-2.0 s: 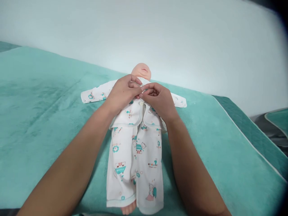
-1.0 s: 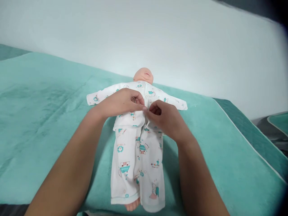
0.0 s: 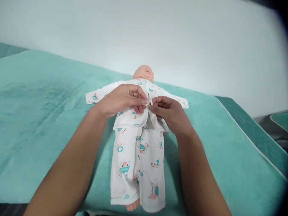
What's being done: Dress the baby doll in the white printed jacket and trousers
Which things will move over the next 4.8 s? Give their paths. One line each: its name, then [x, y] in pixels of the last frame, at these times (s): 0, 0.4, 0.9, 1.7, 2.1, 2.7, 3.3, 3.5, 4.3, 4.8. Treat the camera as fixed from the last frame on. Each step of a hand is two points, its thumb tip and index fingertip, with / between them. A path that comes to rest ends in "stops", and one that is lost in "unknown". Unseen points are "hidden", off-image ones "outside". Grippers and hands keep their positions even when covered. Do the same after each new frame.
left hand: [150, 103]/[146, 102] [152, 105]/[146, 103] [150, 107]/[148, 102] [149, 106]/[147, 100] [146, 105]/[149, 101] [147, 108]/[148, 106] [122, 92]/[127, 84] [107, 100]/[112, 86] [86, 94]/[87, 88] [117, 135]/[118, 129]
right hand: [150, 106]/[151, 105] [148, 108]/[148, 106] [144, 112]/[148, 107] [148, 104]/[149, 108] [148, 106]/[149, 109] [149, 103]/[149, 111] [159, 94]/[158, 89] [166, 100]/[165, 93] [188, 106]/[190, 102] [161, 134]/[162, 129]

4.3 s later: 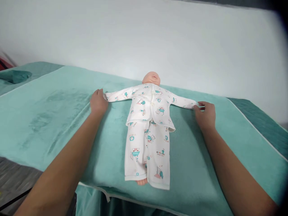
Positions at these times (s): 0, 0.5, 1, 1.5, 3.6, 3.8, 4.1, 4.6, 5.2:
bundle of cream printed clothes: hidden hidden hidden hidden hidden outside [134, 175] [184, 155] [218, 142]
left hand: [104, 97]/[105, 91] [129, 129]/[129, 124] [133, 171]/[135, 162] [141, 179]/[145, 172] unknown
right hand: [194, 106]/[196, 103] [166, 129]/[167, 125] [152, 186]/[158, 167] [160, 182]/[159, 176] outside unknown

